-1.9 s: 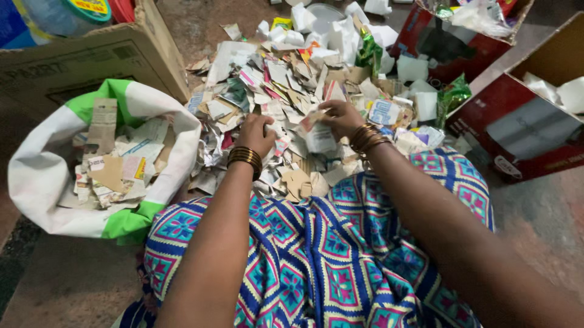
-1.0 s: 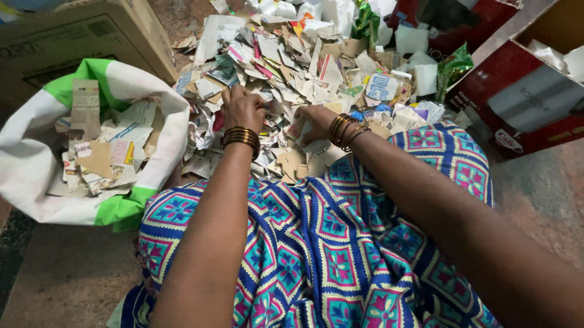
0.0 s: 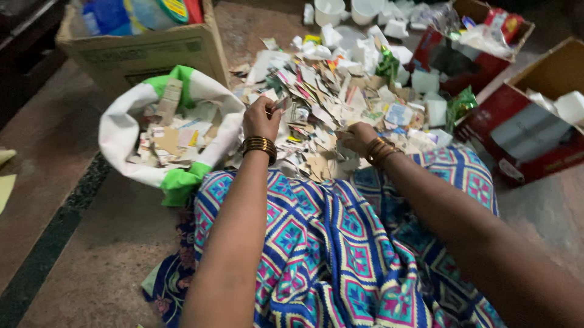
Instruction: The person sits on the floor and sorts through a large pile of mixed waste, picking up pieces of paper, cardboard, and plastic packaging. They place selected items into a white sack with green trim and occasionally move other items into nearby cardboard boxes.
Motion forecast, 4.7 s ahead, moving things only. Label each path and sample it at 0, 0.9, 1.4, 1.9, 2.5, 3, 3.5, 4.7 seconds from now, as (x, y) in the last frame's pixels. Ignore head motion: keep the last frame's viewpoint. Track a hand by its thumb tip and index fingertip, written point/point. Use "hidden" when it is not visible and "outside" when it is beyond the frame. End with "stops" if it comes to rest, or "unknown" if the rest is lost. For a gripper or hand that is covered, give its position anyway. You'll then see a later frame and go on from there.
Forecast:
bunch of printed paper scraps: (346, 138) (155, 122) hidden hidden (167, 132) stops
bunch of brown cardboard scraps: hidden hidden hidden hidden hidden hidden (328, 139) (316, 112)
left hand: (280, 111)/(272, 107) (124, 122)/(93, 99) (116, 110)/(106, 99) (227, 79)/(215, 60) (313, 127)/(318, 104) (326, 144)/(329, 119) (323, 146)/(321, 128) (316, 116)/(313, 107)
right hand: (344, 143)/(348, 139) (184, 146)/(148, 118) (179, 170)/(165, 146) (245, 103)/(231, 78) (354, 115)/(355, 102) (350, 117)/(351, 114) (349, 144)/(348, 136) (344, 114)/(346, 107)

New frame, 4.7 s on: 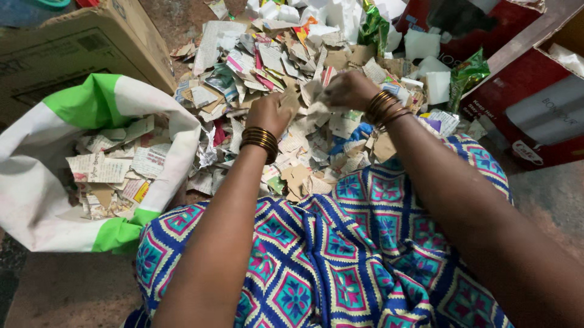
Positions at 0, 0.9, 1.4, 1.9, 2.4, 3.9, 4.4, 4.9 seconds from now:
bunch of brown cardboard scraps: (289, 102) (300, 127) (270, 102) (51, 131) hidden (107, 184) stops
bunch of pale cardboard scraps: (315, 94) (341, 95) (336, 87) (151, 98) hidden hidden hidden hidden
bunch of grey paper scraps: hidden hidden hidden hidden hidden (314, 116) (326, 93) (315, 122)
left hand: (289, 109)/(283, 98) (297, 134)/(289, 125) (272, 107)/(261, 96) (69, 134)/(47, 129) (168, 130)/(144, 113) (257, 112)/(249, 103) (252, 113)/(244, 105) (259, 118)/(250, 111)
right hand: (323, 102)/(325, 91) (344, 119)/(348, 107) (340, 91)/(351, 85) (150, 96)/(155, 86) (226, 101)/(226, 98) (328, 94)/(329, 96) (335, 82)/(341, 85) (314, 137)/(309, 117)

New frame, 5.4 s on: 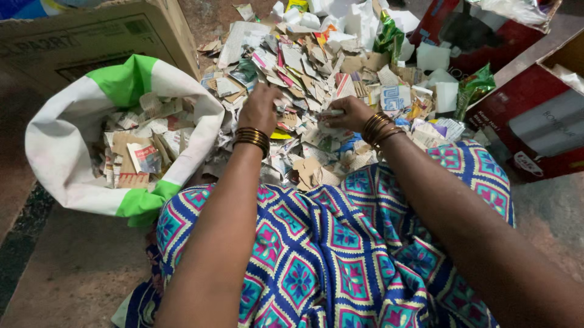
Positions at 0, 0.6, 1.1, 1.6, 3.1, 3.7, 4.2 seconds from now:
small yellow wrapper: (279, 135) (279, 135) (279, 135) (279, 135) (298, 99) (399, 37) outside
bunch of grey paper scraps: (330, 115) (328, 115) (341, 101) (195, 64) hidden hidden hidden
bunch of printed carton scraps: hidden (289, 113) (264, 88) (79, 84) hidden hidden hidden
left hand: (271, 108)/(279, 98) (282, 116)/(288, 109) (258, 87)/(251, 82) (74, 90)/(60, 87) (296, 99)/(290, 94) (381, 57)/(361, 31) (398, 38)/(395, 30)
right hand: (328, 124)/(326, 116) (328, 122)/(330, 115) (338, 98)/(341, 92) (195, 57)/(198, 45) (340, 110)/(336, 99) (393, 60)/(399, 57) outside

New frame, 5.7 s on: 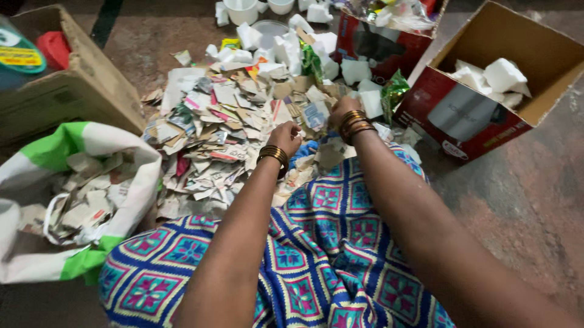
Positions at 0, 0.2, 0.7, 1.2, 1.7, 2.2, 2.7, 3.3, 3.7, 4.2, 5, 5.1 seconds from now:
colourful snack packet: (316, 114) (299, 119) (330, 84) (374, 11) outside (385, 3) stops
yellow printed cardboard piece: hidden hidden hidden hidden (299, 143) (299, 143) (299, 143) (299, 143) (294, 153) (296, 133) (212, 118) (167, 134)
bunch of cream carton scraps: hidden hidden hidden hidden hidden hidden hidden hidden (271, 111) (273, 115) (93, 145) (46, 165)
left hand: (298, 137)/(297, 129) (292, 129)/(285, 115) (308, 93)/(295, 84) (318, 44)/(314, 39) (323, 95)/(321, 91) (260, 168)/(263, 152) (257, 158)/(253, 140) (269, 161)/(268, 127) (270, 154)/(265, 121) (267, 134)/(269, 127) (110, 151)/(99, 155) (78, 176)/(65, 174)
right hand: (331, 117)/(336, 110) (310, 124)/(311, 119) (345, 83)/(344, 78) (390, 15)/(399, 7) (419, 4)/outside (315, 99)/(314, 89) (306, 145)/(296, 119) (304, 140)/(295, 121) (305, 146)/(299, 120) (309, 125)/(310, 109) (217, 117)/(225, 107) (167, 134)/(174, 122)

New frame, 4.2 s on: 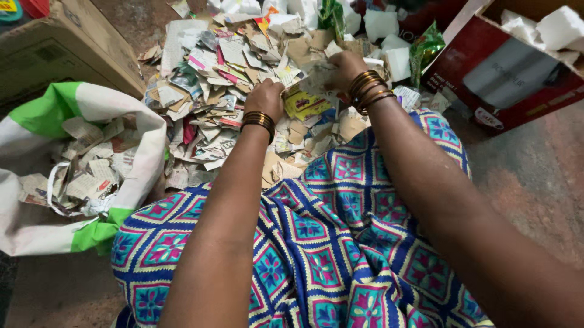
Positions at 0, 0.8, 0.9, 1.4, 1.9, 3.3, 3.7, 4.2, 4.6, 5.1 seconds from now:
white sack with green trim: (78, 169) (78, 169) (78, 169) (98, 164) (85, 166) (64, 180) stops
yellow printed cardboard piece: (308, 98) (216, 78) (167, 97) (130, 127) hidden (72, 193) stops
bunch of cream carton scraps: (287, 75) (82, 106) (29, 129) hidden hidden hidden hidden hidden hidden hidden
handful of torn paper pieces: hidden hidden hidden hidden hidden (291, 119) (287, 132) (299, 90) (287, 116) (287, 88)
left hand: (279, 98)/(282, 90) (102, 113)/(91, 118) (69, 142)/(53, 140) (49, 217)/outside outside (276, 127)/(267, 114) (276, 126)/(268, 116) (234, 102)/(229, 95) (231, 129)/(222, 101) (206, 111)/(201, 101)
right hand: (327, 88)/(329, 68) (224, 76)/(232, 64) (168, 94)/(175, 80) (124, 178)/(115, 138) (111, 208)/(97, 195) (301, 123)/(302, 102) (295, 140)/(284, 126) (312, 87)/(307, 79) (294, 123)/(286, 103) (299, 87)/(300, 82)

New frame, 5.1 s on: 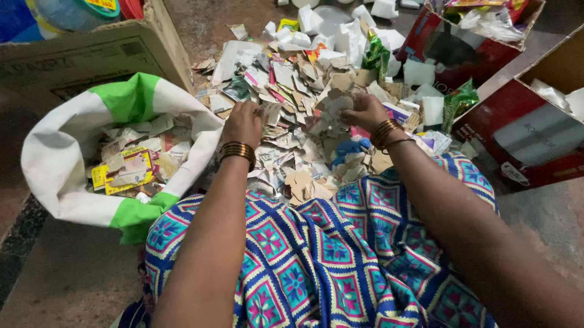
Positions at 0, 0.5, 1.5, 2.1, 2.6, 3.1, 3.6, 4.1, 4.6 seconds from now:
white sack with green trim: (119, 157) (119, 157) (119, 157) (119, 157) (119, 157) (119, 157) (138, 150) (120, 152) (120, 152)
handful of beige cardboard pieces: hidden hidden (293, 143) (298, 134) (189, 91) hidden hidden hidden hidden
handful of torn paper pieces: (334, 111) (339, 113) (326, 135) (332, 130) (317, 87) hidden hidden hidden hidden
left hand: (260, 118)/(257, 109) (269, 114)/(267, 108) (293, 149)/(276, 124) (298, 145)/(285, 125) (189, 100)/(175, 92) (135, 140)/(119, 116) (185, 123)/(180, 112) (283, 119)/(281, 110) (287, 123)/(281, 104)
right hand: (346, 113)/(347, 109) (343, 114)/(346, 110) (330, 139)/(329, 123) (343, 126)/(346, 125) (322, 85)/(325, 84) (156, 129)/(149, 107) (195, 129)/(188, 121) (334, 98)/(329, 95) (354, 100)/(352, 95)

